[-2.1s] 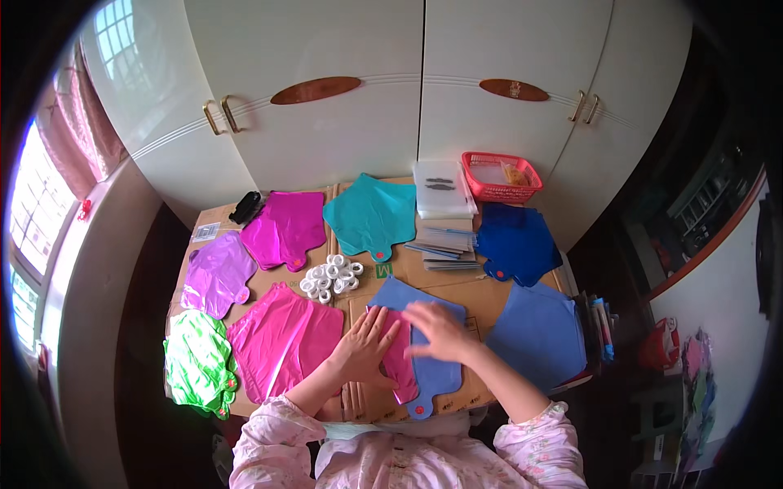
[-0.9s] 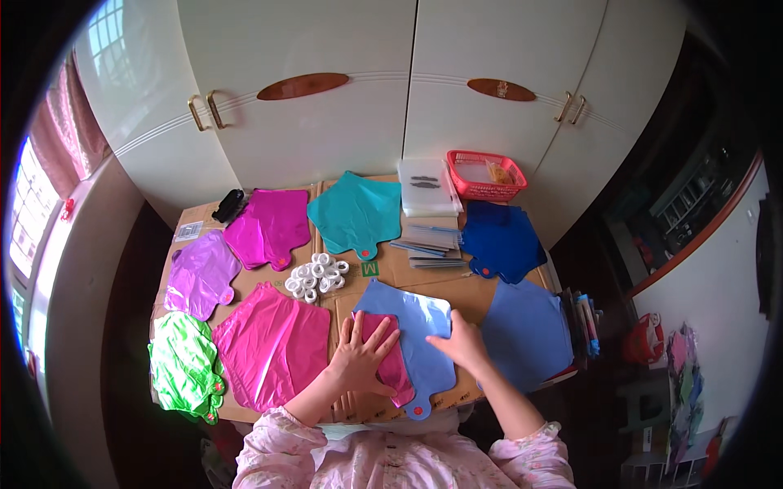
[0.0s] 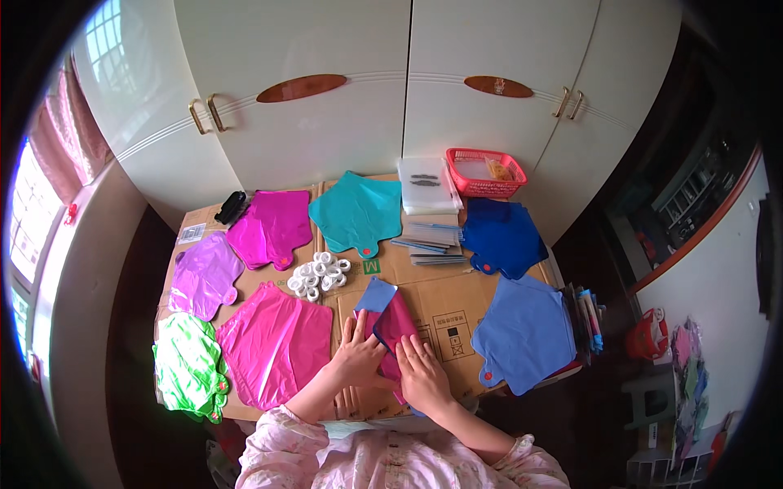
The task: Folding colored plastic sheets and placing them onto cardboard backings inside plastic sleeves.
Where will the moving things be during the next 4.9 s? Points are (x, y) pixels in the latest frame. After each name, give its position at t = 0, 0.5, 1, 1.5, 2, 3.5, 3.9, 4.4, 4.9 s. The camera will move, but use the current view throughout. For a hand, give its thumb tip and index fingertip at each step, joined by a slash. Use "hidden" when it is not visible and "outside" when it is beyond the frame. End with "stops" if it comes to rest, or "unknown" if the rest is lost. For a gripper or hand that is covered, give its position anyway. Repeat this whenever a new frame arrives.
pink and blue foil balloon sheets: (391, 336) (392, 337) (393, 336) (393, 336) (387, 319) (400, 350) (400, 352) (397, 344) (395, 340)
left hand: (392, 384)/(385, 337) (376, 329)/(369, 325) (372, 331)/(366, 328) (371, 332)/(368, 326) (393, 346)/(407, 327) (401, 345)/(394, 290) (401, 345)/(395, 290) (397, 342)/(386, 291) (384, 339)/(345, 294)
right hand: (405, 370)/(401, 344) (404, 370)/(398, 346) (403, 371)/(398, 348) (403, 372)/(398, 348) (399, 375)/(397, 349) (426, 361)/(422, 333) (434, 381)/(428, 360) (409, 369)/(402, 355) (407, 370)/(399, 358)

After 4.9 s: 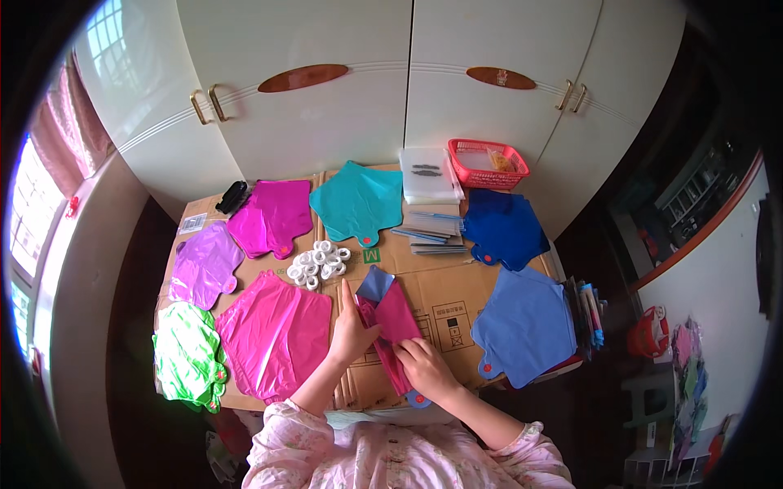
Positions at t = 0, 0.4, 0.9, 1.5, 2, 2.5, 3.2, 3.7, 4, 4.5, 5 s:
left hand: (383, 329)/(344, 283) (382, 339)/(365, 330) (382, 339)/(366, 335) (393, 341)/(385, 306) (409, 331)/(400, 300) (395, 305)/(386, 272) (379, 344)/(364, 331) (381, 344)/(363, 339) (380, 347)/(366, 343) (379, 346)/(370, 338) (378, 347)/(375, 342)

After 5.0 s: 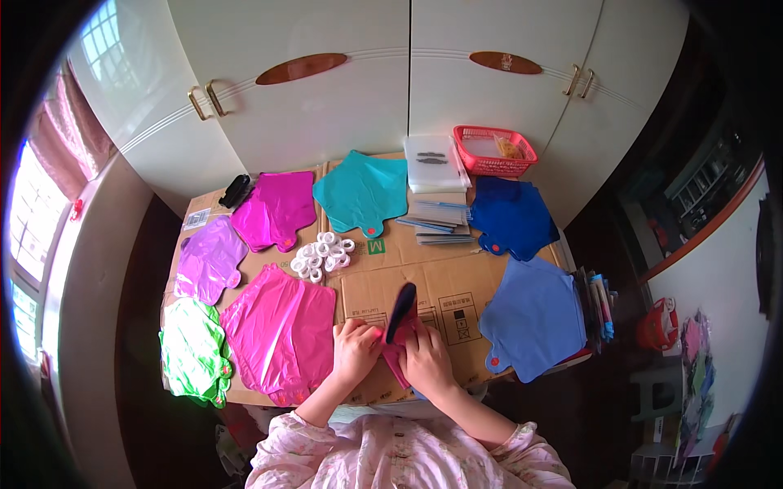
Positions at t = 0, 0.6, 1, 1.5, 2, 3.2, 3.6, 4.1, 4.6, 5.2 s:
pink and blue foil balloon sheets: (399, 333) (418, 351) (420, 357) (420, 358) (423, 361) (422, 385) (423, 381) (402, 364) (398, 363) (403, 352)
left hand: (383, 340)/(380, 335) (381, 353)/(394, 337) (379, 360)/(394, 339) (380, 366)/(393, 341) (385, 372)/(395, 342) (393, 401)/(406, 380) (386, 392)/(391, 376) (376, 373)/(373, 377) (375, 367)/(362, 380) (373, 346)/(377, 346)
right hand: (402, 349)/(409, 330) (395, 358)/(397, 347) (412, 361)/(407, 337) (439, 361)/(420, 343) (420, 327)/(409, 321) (440, 377)/(414, 364) (428, 388)/(421, 373) (427, 359)/(431, 353) (414, 367)/(421, 357) (420, 337)/(427, 346)

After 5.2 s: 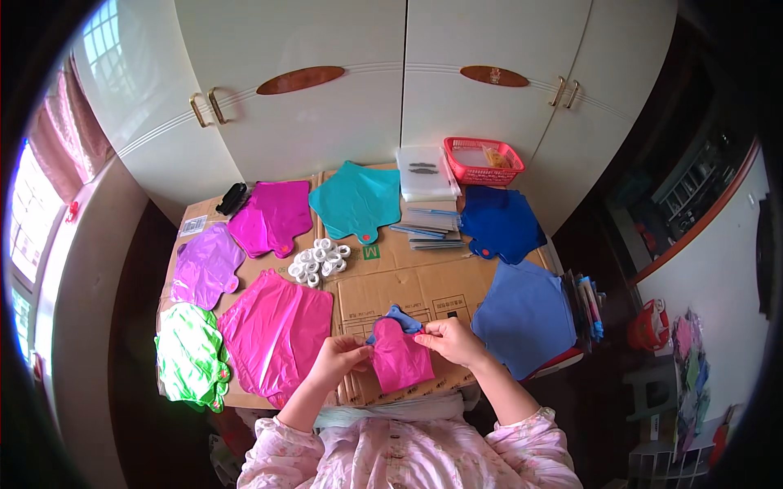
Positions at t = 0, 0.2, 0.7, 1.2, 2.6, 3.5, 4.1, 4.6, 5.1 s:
left hand: (370, 348)/(373, 348) (370, 343)/(371, 343) (369, 344)/(371, 342) (369, 344)/(369, 341) (382, 375)/(379, 369) (374, 382)/(375, 366) (385, 387)/(381, 356) (412, 238)/(411, 238) (419, 237)/(413, 237)
right hand: (415, 338)/(422, 346) (413, 332)/(414, 339) (416, 324)/(412, 321) (412, 336)/(412, 332) (417, 324)/(416, 324) (416, 351)/(405, 336) (406, 377)/(399, 342) (402, 391)/(402, 350) (402, 391)/(401, 350)

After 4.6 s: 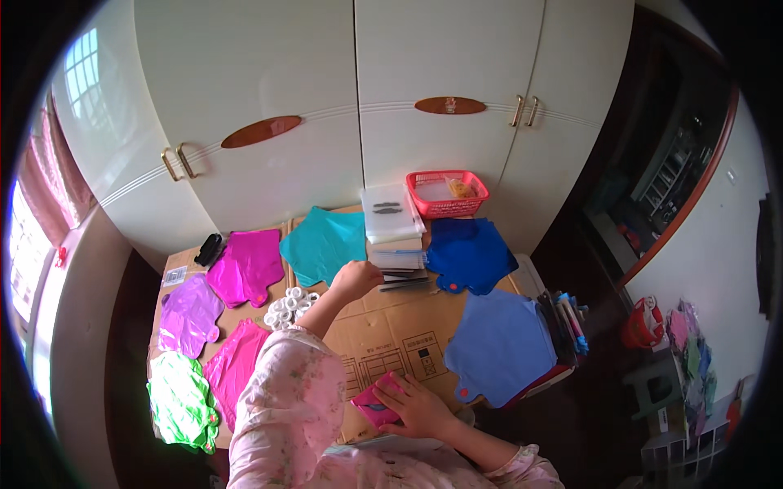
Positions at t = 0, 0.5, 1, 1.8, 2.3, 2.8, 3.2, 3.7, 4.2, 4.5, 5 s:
pink and blue foil balloon sheets: (378, 401) (378, 401) (378, 402) (378, 404) (400, 394) (369, 370) (371, 369) (372, 373) stops
cardboard backing card with blue flap: hidden hidden (403, 278) (401, 287) (372, 364) stops
left hand: (381, 280)/(380, 279) (389, 278)/(383, 277) (390, 278)/(384, 276) (375, 298)/(376, 297) (319, 390)/(324, 379) (360, 419)/(352, 388) (367, 420)/(361, 388) (368, 423)/(367, 389) (369, 425)/(376, 395) (385, 435)/(386, 398) (387, 436)/(388, 398)

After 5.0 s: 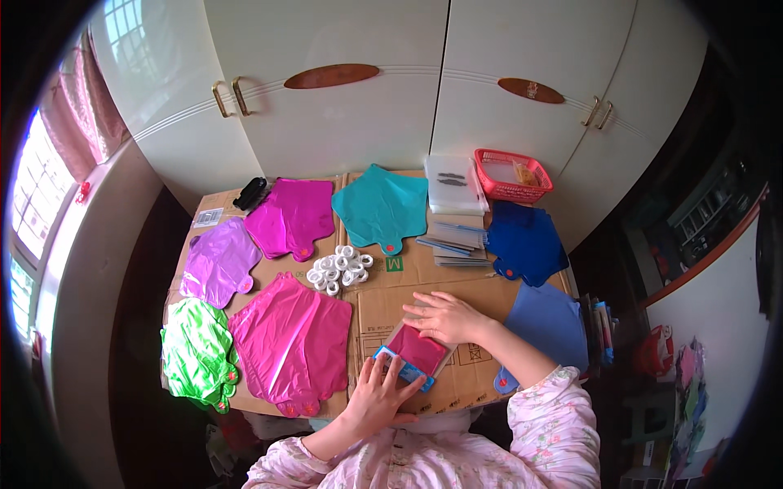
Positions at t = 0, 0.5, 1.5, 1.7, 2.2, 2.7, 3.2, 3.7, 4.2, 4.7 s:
small white ribbon roll: hidden hidden (353, 283) (404, 313) (419, 327) (426, 335) hidden hidden hidden hidden
right hand: (420, 338)/(407, 323) (443, 350)/(422, 342) (358, 289)/(359, 288) (406, 318)/(408, 317) (425, 338)/(433, 319) (423, 338)/(424, 328) (422, 345)/(415, 342) (415, 360)/(414, 357) (416, 348)/(415, 341) (401, 329)/(395, 309)

